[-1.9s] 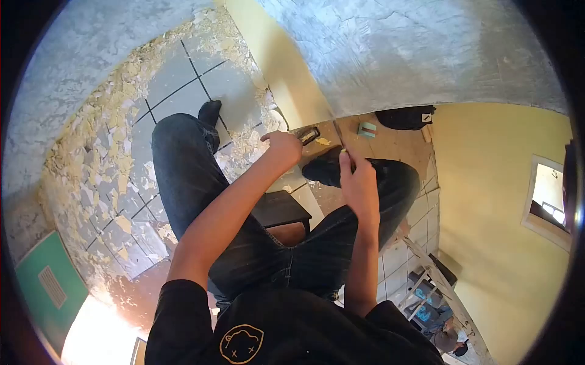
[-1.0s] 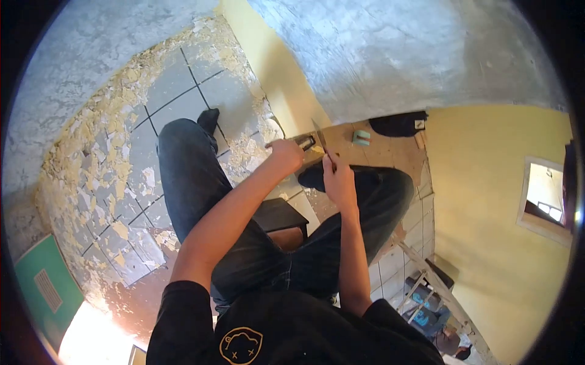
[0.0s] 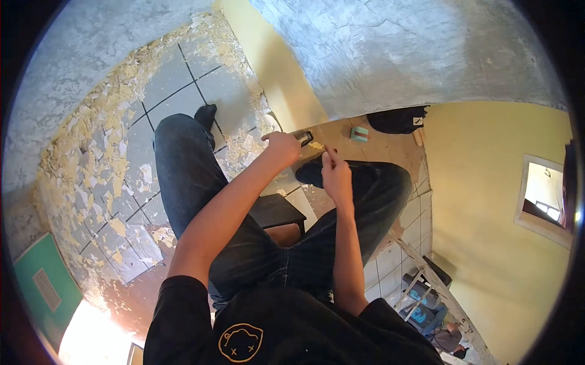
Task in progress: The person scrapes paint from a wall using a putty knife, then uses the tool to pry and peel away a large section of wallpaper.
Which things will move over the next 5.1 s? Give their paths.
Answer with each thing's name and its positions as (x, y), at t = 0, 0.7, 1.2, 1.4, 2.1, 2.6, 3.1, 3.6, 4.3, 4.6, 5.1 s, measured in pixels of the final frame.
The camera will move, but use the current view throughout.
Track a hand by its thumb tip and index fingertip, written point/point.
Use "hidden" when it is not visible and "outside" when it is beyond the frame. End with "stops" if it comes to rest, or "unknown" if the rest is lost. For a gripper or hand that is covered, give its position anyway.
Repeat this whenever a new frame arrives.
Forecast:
metal putty knife with yellow-black handle: (325, 151) (334, 155) (334, 154) (338, 154) (330, 159) (330, 149) (332, 152) (331, 148) (339, 159) (336, 151) (335, 154)
left hand: (282, 158)/(285, 152) (323, 153)/(329, 125) (328, 148)/(338, 120) (327, 146)/(341, 123) (323, 153)/(329, 130) (324, 148)/(331, 127) (325, 152)/(336, 134) (325, 142)/(336, 123) (330, 148)/(339, 132) (325, 142)/(333, 126) (330, 148)/(339, 129)
right hand: (327, 153)/(329, 146) (338, 161)/(336, 151) (338, 158)/(335, 149) (343, 159)/(338, 149) (334, 166)/(330, 156) (332, 157)/(328, 148) (334, 159)/(333, 149) (332, 154)/(332, 145) (341, 165)/(342, 153) (336, 157)/(334, 146) (334, 160)/(333, 151)

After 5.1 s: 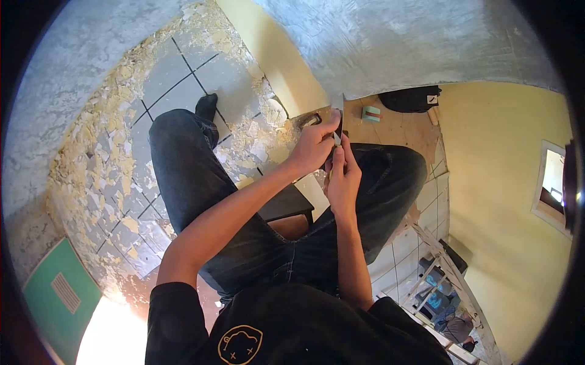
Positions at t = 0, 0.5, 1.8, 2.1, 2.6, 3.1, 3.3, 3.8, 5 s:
metal putty knife with yellow-black handle: (338, 141) (336, 138) (356, 144) (352, 153) (340, 145) (342, 142) (338, 140) (341, 141) (332, 128)
left hand: (332, 134)/(341, 112) (327, 132)/(340, 108) (314, 84)/(325, 83) (309, 78)/(321, 74) (306, 75)/(319, 70) (321, 114)/(323, 107) (331, 123)/(330, 108) (344, 132)/(338, 107) (337, 121)/(331, 102)
right hand: (337, 148)/(336, 137) (337, 148)/(338, 137) (360, 152)/(356, 134) (356, 166)/(353, 146) (343, 159)/(341, 139) (342, 153)/(343, 134) (339, 153)/(339, 134) (343, 152)/(342, 134) (332, 137)/(333, 124)

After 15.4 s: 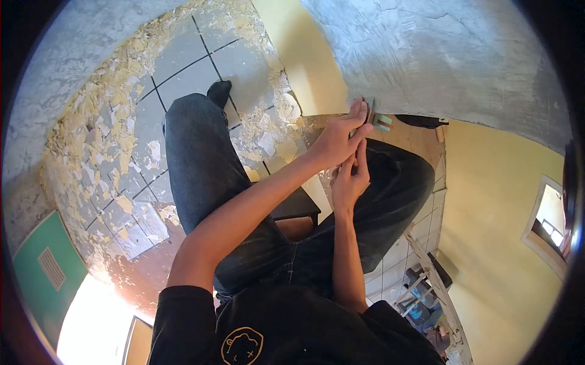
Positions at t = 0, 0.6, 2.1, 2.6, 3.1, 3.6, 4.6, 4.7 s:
metal putty knife with yellow-black handle: (358, 139) (349, 158) (363, 152) (362, 152) (348, 127) (358, 149) stops
left hand: (370, 125)/(367, 104) (319, 79)/(323, 75) (364, 143)/(360, 120) (369, 149)/(363, 120) (357, 124)/(350, 106) (367, 145)/(363, 118) (362, 147)/(361, 121) (361, 147)/(362, 121)
right hand: (350, 148)/(362, 135) (347, 170)/(351, 155) (364, 162)/(364, 148) (364, 160)/(361, 147) (346, 138)/(350, 126) (357, 158)/(357, 145) (347, 160)/(354, 147) (346, 158)/(353, 146)

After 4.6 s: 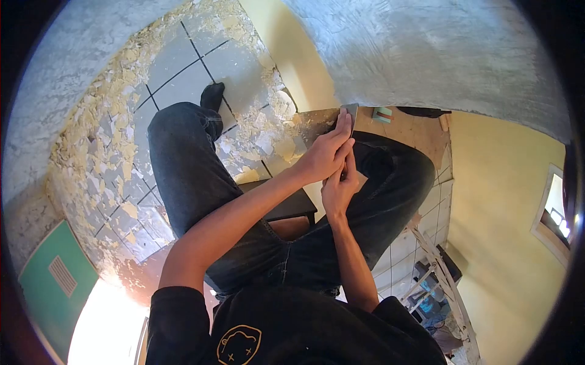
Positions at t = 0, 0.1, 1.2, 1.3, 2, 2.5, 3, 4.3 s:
metal putty knife with yellow-black handle: (345, 147) (344, 147) (344, 150) (346, 149) (345, 149) (333, 128) (345, 154) (380, 145)
left hand: (352, 143)/(350, 116) (351, 143)/(351, 116) (353, 141)/(349, 124) (354, 143)/(347, 113) (352, 142)/(347, 117) (340, 119)/(332, 94) (324, 86)/(325, 79) (389, 135)/(366, 147)
right hand: (338, 157)/(346, 143) (337, 156)/(345, 141) (342, 156)/(343, 142) (346, 156)/(347, 142) (344, 155)/(345, 141) (332, 136)/(332, 123) (342, 164)/(330, 158) (375, 145)/(359, 151)

